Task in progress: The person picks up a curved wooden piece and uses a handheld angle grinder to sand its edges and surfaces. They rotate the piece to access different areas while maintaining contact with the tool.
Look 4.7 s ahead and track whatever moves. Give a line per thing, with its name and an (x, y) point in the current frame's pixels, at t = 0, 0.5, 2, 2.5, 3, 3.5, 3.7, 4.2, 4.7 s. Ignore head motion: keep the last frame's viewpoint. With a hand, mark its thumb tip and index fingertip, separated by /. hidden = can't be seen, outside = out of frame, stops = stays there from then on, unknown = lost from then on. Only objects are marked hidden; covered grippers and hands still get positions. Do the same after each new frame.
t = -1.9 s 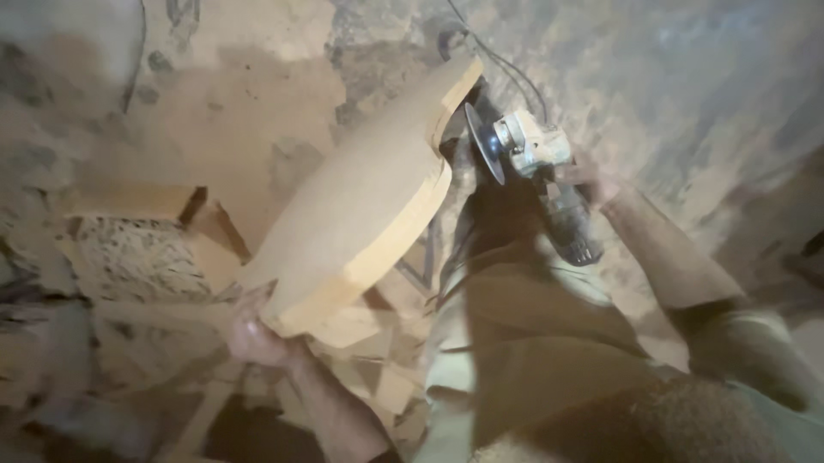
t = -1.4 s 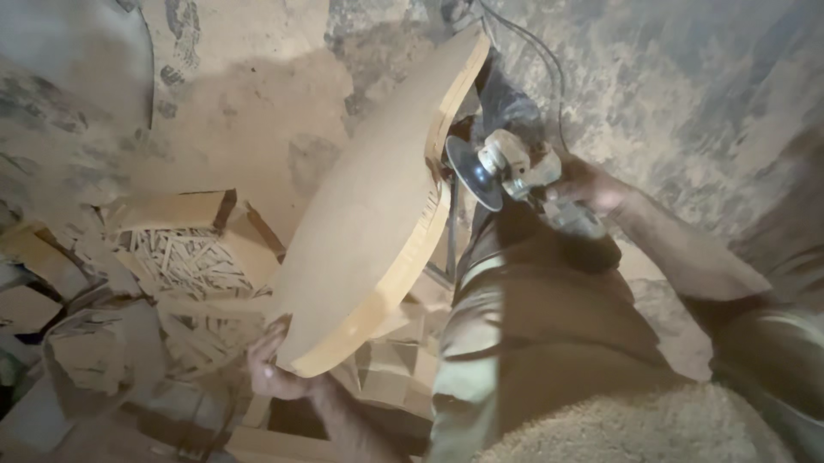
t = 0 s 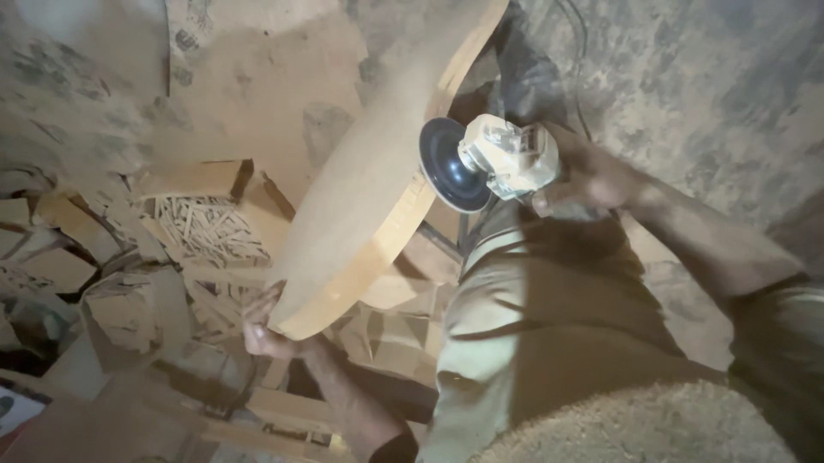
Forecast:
angle grinder: (510, 163) (518, 151) (543, 134) (518, 173) (529, 138) (514, 177) (513, 178) (525, 138) (528, 144)
left hand: (259, 327)/(278, 297) (261, 322)/(277, 295) (270, 309)/(287, 285) (270, 304)/(284, 284) (266, 318)/(281, 289) (267, 312)/(284, 287) (267, 310)/(282, 286) (266, 322)/(282, 293) (267, 320)/(282, 292)
right hand: (536, 200)/(516, 131) (537, 200)/(521, 116) (566, 180)/(545, 106) (540, 233)/(522, 136) (536, 177)/(519, 118) (540, 234)/(515, 135) (541, 236)/(523, 140) (541, 191)/(527, 111) (545, 185)/(523, 115)

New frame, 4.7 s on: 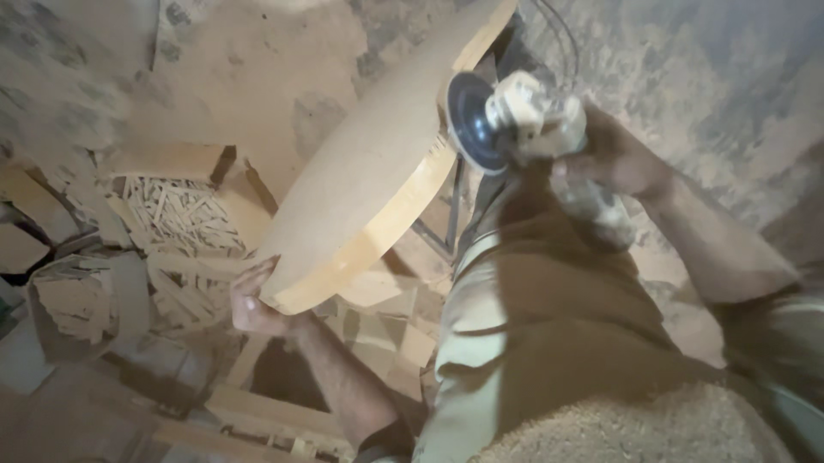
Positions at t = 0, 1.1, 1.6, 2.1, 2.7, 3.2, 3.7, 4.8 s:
angle grinder: (541, 131) (523, 127) (577, 104) (564, 104) (536, 115) (570, 95) (576, 97) (537, 131)
left hand: (251, 296)/(269, 269) (246, 301)/(262, 272) (259, 249)/(273, 229) (276, 232)/(286, 214) (276, 223)/(291, 210) (269, 237)/(284, 221) (267, 237)/(280, 216) (248, 268)/(268, 245)
right hand: (556, 172)/(537, 102) (538, 176)/(525, 106) (578, 130)/(563, 77) (557, 146)/(562, 58) (537, 182)/(554, 66) (560, 137)/(574, 40) (581, 101)/(560, 87) (535, 190)/(560, 98)

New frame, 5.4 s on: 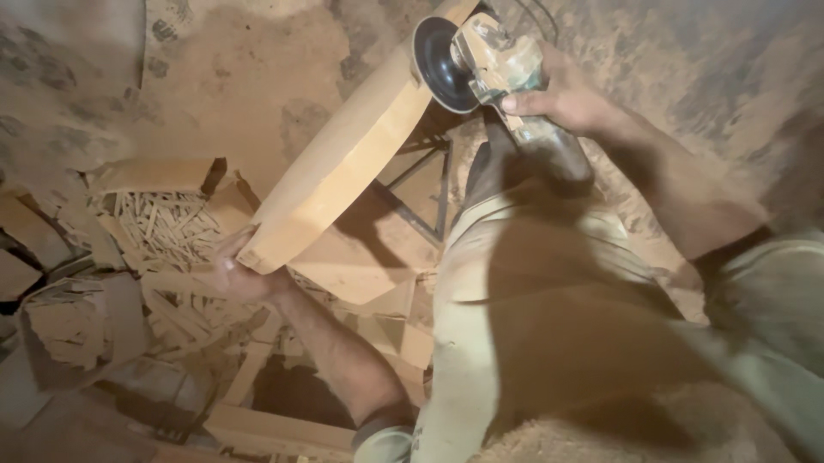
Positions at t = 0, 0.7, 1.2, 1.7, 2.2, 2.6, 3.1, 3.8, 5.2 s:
curved wooden piece: (348, 154) (342, 154) (348, 161) (351, 159) (347, 140) (351, 134) (312, 160) (317, 160) (372, 162)
angle grinder: (506, 80) (482, 127) (505, 93) (513, 79) (547, 58) (549, 53) (472, 51) (481, 26) outside
left hand: (230, 254)/(248, 237) (230, 255)/(250, 235) (236, 251)/(250, 238) (234, 255)/(249, 238) (252, 222)/(268, 201) (270, 202)/(278, 181) (273, 170)/(285, 159) (279, 174)/(296, 162) (337, 154)/(303, 183)
right hand: (507, 106)/(505, 50) (505, 184)/(488, 88) (514, 145)/(539, 44) (519, 107)/(519, 48) (547, 80)/(531, 50) (551, 93)/(536, 22) (504, 131)/outside (524, 112)/outside outside

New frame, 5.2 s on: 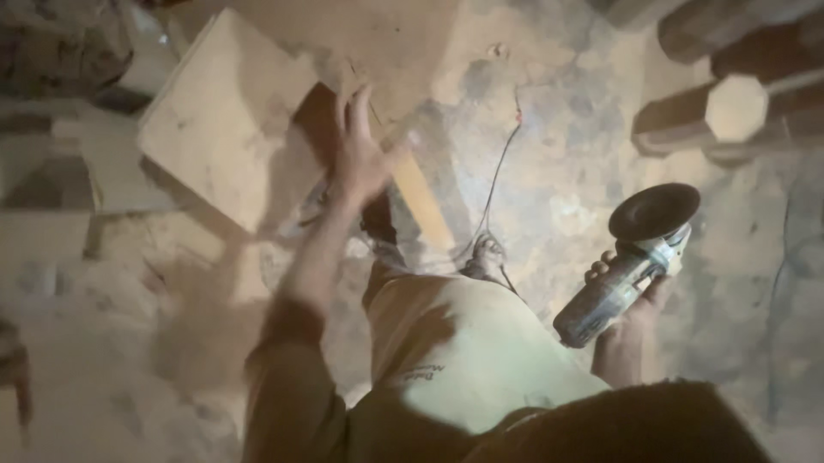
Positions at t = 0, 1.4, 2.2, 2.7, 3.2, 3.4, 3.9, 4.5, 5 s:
curved wooden piece: (406, 174) (398, 136) (345, 170) (345, 169) (442, 226) (431, 220) (337, 172) (317, 154) (309, 166)
angle grinder: (633, 264) (576, 25) (589, 48) (589, 68) (664, 86) (662, 83) (613, 78) (438, 19) (350, 52)
left hand: (412, 143)/(372, 105) (369, 161)/(322, 179) (311, 210)/(281, 225) (289, 221)/(273, 239) (463, 321)/(409, 323) (445, 309)/(392, 313) (274, 237)/(269, 238) (240, 200)/(250, 205) (239, 210)/(249, 212)
right hand: (668, 279)/(620, 250) (581, 28)/(549, 5) (593, 35)/(568, 33) (601, 60)/(568, 58) (674, 70)/(633, 74) (674, 66)/(639, 66) (621, 65)/(594, 65) (435, 42)/outside (386, 84)/(333, 17)

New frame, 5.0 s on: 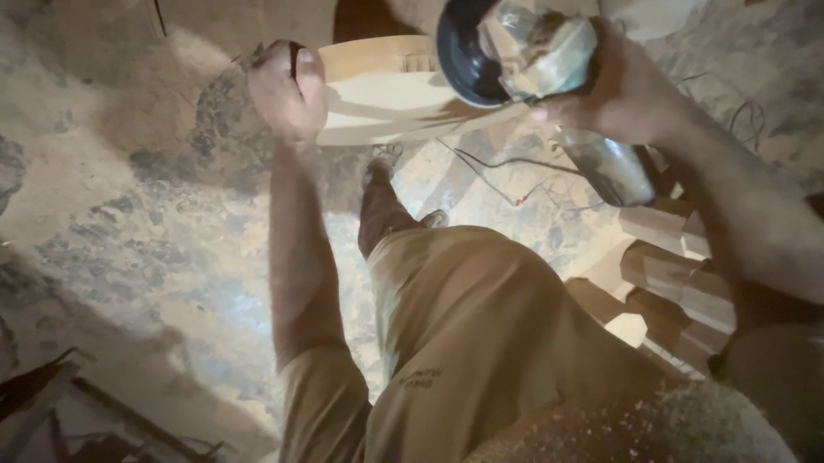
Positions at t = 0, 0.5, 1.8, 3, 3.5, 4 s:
curved wooden piece: (402, 90) (408, 87) (411, 73) (399, 92) hidden hidden
angle grinder: (547, 67) (578, 108) (605, 43) (517, 40) (562, 58) (597, 69)
left hand: (308, 51)/(308, 59) (308, 53)/(303, 59) (336, 37)/(326, 43) (322, 54)/(316, 43) unknown
right hand: (542, 121)/(567, 26) (560, 134)/(582, 68) (593, 100)/(603, 11) (554, 78)/(557, 48) (563, 99)/(576, 62) (587, 115)/(598, 50)

